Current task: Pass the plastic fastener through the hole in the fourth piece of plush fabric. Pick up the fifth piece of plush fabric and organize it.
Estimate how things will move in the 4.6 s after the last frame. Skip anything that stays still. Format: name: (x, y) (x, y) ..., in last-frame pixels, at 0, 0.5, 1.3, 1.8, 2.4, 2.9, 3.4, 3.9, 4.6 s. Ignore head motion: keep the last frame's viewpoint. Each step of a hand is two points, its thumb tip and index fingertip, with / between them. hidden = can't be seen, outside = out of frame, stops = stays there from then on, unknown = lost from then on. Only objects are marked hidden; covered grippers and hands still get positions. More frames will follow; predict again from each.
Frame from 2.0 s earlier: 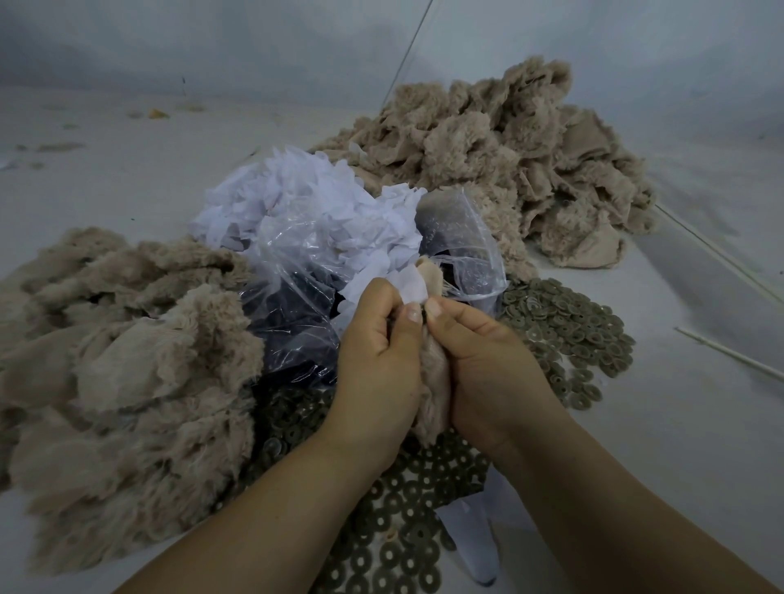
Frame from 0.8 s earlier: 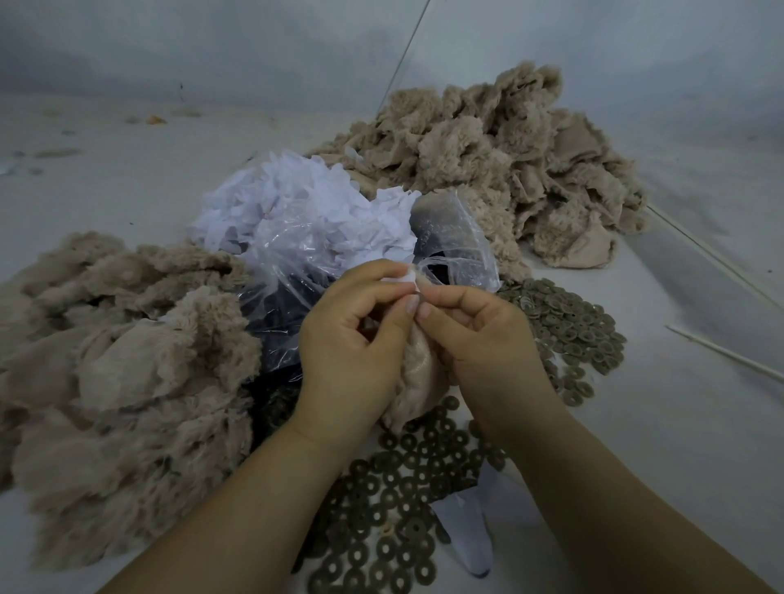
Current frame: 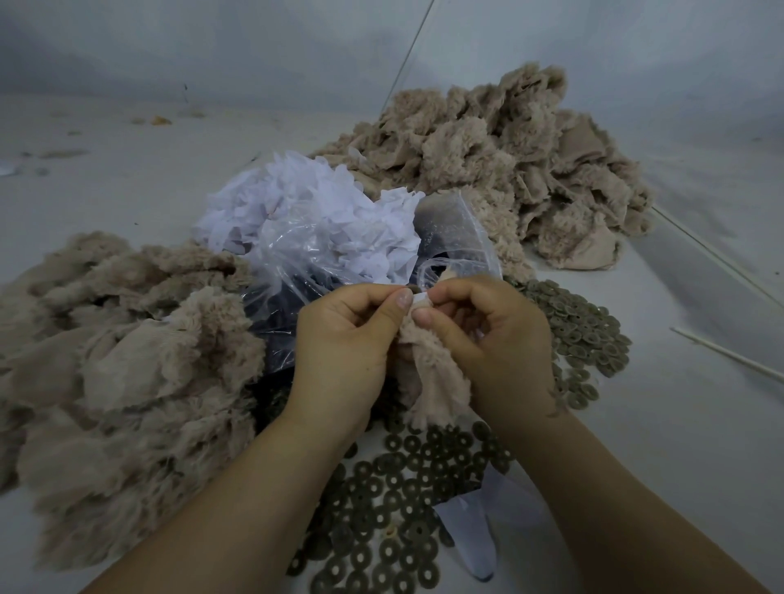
beige plush fabric piece: (431, 371) (429, 374) (422, 364) (427, 364) (428, 368) (437, 350) (263, 304) (210, 308) (210, 308)
left hand: (406, 294)/(418, 292) (407, 294)/(411, 286) (431, 311)/(423, 281) (427, 308)/(432, 279) (425, 306)/(428, 286) (426, 293)/(441, 276) (235, 308)/(224, 315) (404, 347)/(407, 347) (423, 321)/(402, 341)
right hand: (417, 308)/(424, 299) (422, 303)/(426, 300) (431, 302)/(436, 282) (428, 304)/(430, 283) (430, 308)/(429, 292) (455, 277)/(441, 269) (423, 304)/(416, 287) (490, 274)/(485, 266) (608, 185)/(621, 157)

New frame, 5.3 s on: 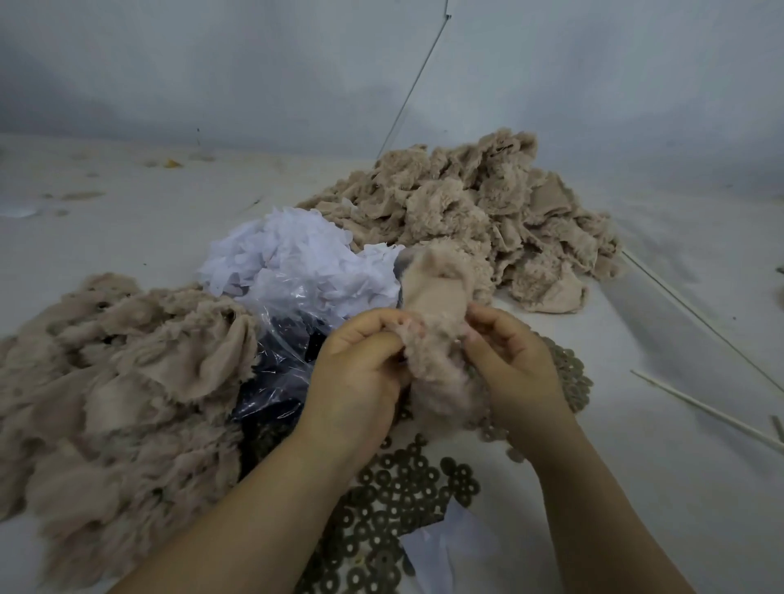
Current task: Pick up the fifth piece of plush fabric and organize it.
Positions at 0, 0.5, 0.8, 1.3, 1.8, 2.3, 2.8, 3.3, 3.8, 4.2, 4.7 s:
beige plush fabric piece: (439, 337) (420, 383) (422, 365) (408, 389) (422, 406) (417, 407) (419, 414) (418, 416) (377, 392) (396, 406) (411, 414)
left hand: (414, 337)/(426, 335) (378, 327)/(394, 303) (392, 357)/(385, 350) (390, 355)/(406, 342) (425, 358)/(395, 377) (389, 349)/(386, 384) (397, 358)/(397, 387) (398, 360)/(398, 386) (348, 329)/(354, 350) (376, 349)/(373, 377) (383, 360)/(375, 404)
right hand: (463, 329)/(451, 314) (432, 354)/(413, 348) (445, 352)/(450, 319) (430, 350)/(403, 359) (416, 358)/(386, 363) (421, 357)/(391, 359) (405, 371)/(385, 367) (408, 376)/(382, 365) (461, 330)/(440, 336) (432, 338)/(393, 361) (409, 371)/(392, 368)

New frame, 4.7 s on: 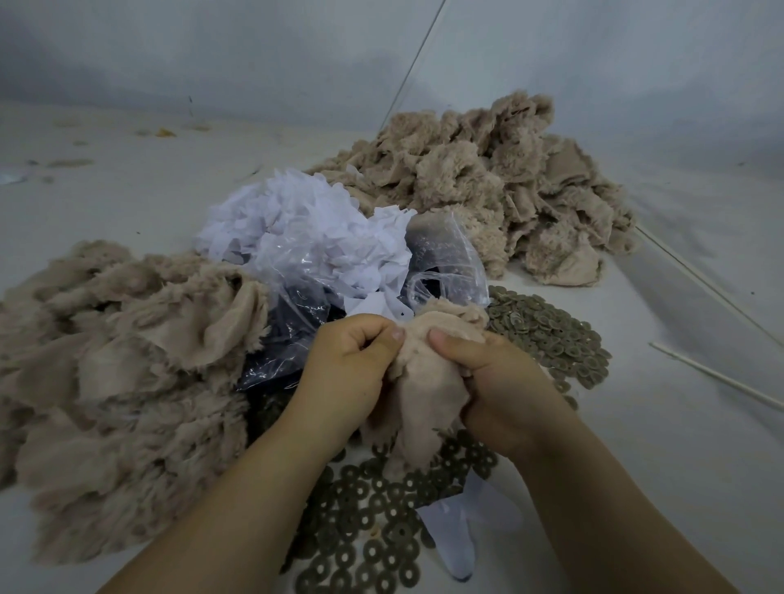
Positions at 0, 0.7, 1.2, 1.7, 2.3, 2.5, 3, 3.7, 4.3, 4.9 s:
left hand: (398, 326)/(390, 371) (405, 345)/(415, 373) (391, 314)/(386, 356) (401, 319)/(398, 353) (403, 324)/(408, 354) (400, 326)/(405, 355) (410, 333)/(413, 360) (398, 317)/(387, 364) (390, 320)/(386, 360) (390, 321)/(390, 359)
right hand: (425, 338)/(406, 336) (432, 326)/(408, 333) (424, 336)/(403, 330) (446, 309)/(407, 332) (428, 334)/(395, 338) (429, 331)/(397, 338) (427, 324)/(407, 331) (423, 338)/(390, 346) (452, 296)/(444, 309) (430, 288)/(432, 284)

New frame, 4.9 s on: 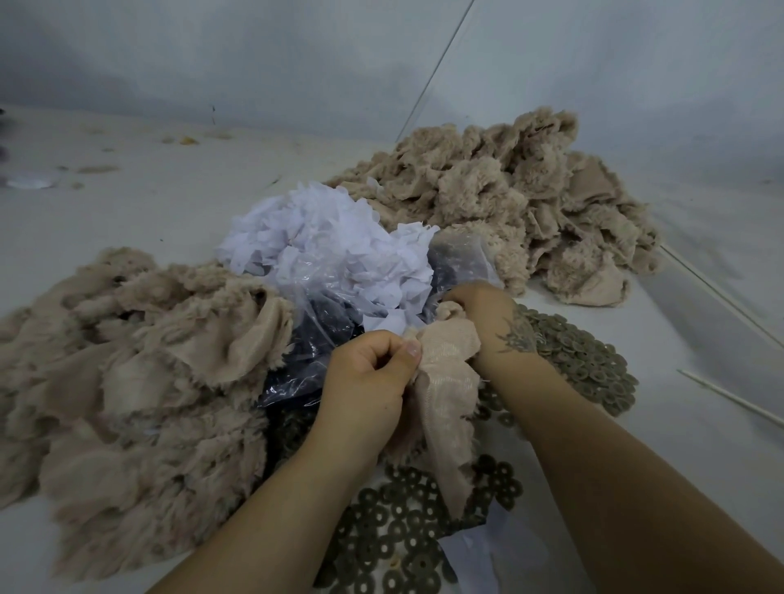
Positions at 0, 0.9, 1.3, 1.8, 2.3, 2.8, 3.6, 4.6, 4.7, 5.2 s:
beige plush fabric piece: (445, 398) (452, 402) (457, 413) (455, 420) (468, 414) (480, 414) (465, 418) (470, 423) stops
black plastic fastener: hidden hidden hidden (438, 370) (450, 370) (460, 366) hidden hidden hidden hidden
left hand: (413, 341)/(413, 381) (440, 361)/(434, 375) (449, 373)/(441, 388) (430, 364)/(422, 382) (441, 367)/(456, 359) (436, 395)/(458, 376) (445, 382)/(458, 386) (448, 387)/(463, 389) (449, 385)/(461, 383) (446, 380)/(458, 371)
right hand: (450, 305)/(452, 300) (448, 375)/(450, 378) (451, 352)/(458, 380) (446, 356)/(466, 392) (451, 359)/(442, 378) (451, 369)/(443, 368) (450, 376)/(468, 406) (475, 354)/(472, 340) (467, 363)/(459, 349) (471, 356)/(459, 340)

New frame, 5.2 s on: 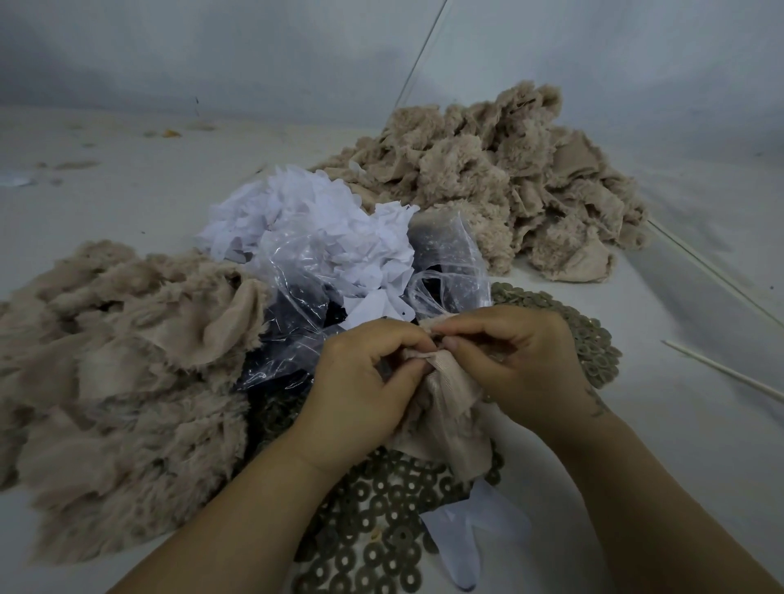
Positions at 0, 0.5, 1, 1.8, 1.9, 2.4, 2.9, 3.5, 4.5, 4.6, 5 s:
beige plush fabric piece: (448, 402) (445, 399) (437, 404) (441, 406) (441, 408) (432, 398) (457, 389) (432, 374) (441, 363) stops
black plastic fastener: hidden hidden hidden hidden hidden hidden hidden (428, 319) (442, 349) (444, 354) (442, 361)
olive plastic washer: hidden hidden hidden (421, 330) (420, 330) hidden hidden hidden (440, 352) (442, 357) (441, 364)
left hand: (425, 356)/(436, 346) (429, 351)/(436, 323) (421, 345)/(418, 349) (426, 336)/(426, 338) (424, 337)/(425, 339) (388, 305)/(384, 349) (431, 330)/(409, 321) (405, 337)/(419, 320) (379, 339)/(408, 339) (408, 328)/(406, 341) (412, 331)/(419, 347)
right hand: (449, 331)/(436, 315) (438, 349)/(432, 323) (431, 342)/(423, 325) (436, 341)/(426, 323) (435, 338)/(423, 322) (395, 369)/(398, 367) (428, 352)/(424, 333) (433, 336)/(432, 312) (452, 320)/(428, 320) (451, 320)/(428, 323) (450, 318)/(423, 330)

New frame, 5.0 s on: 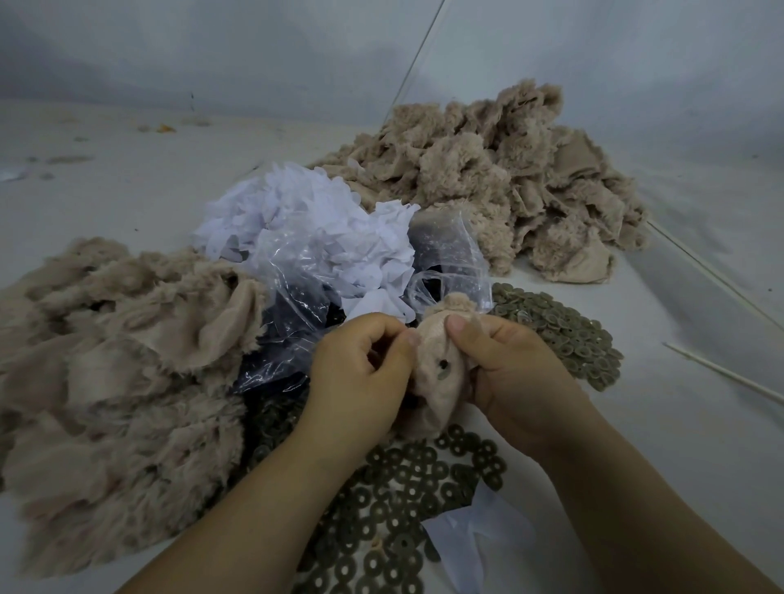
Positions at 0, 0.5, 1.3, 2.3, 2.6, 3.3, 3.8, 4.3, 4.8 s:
beige plush fabric piece: (439, 367) (437, 367) (380, 432) (350, 428) (379, 423) (388, 436) (393, 435) (402, 429) (394, 419)
black plastic fastener: (443, 364) (437, 371) (401, 390) (367, 385) (395, 387) (399, 399) (409, 395) (419, 391) (394, 376)
olive plastic washer: (442, 367) (437, 375) (400, 394) (366, 390) (395, 391) (399, 402) (409, 398) (419, 395) (395, 380)
left hand: (413, 333)/(420, 350) (419, 340)/(419, 355) (393, 351)/(380, 370) (360, 355)/(357, 362) (387, 352)/(379, 361) (410, 371)/(401, 349) (405, 371)/(405, 352) (409, 355)/(398, 380) (381, 334)/(393, 349)
right hand: (452, 320)/(424, 332) (442, 331)/(418, 328) (433, 305)/(421, 292) (395, 281)/(387, 284) (414, 372)/(406, 384) (407, 359)/(392, 373) (400, 347)/(372, 366) (413, 350)/(380, 363) (401, 352)/(366, 349)

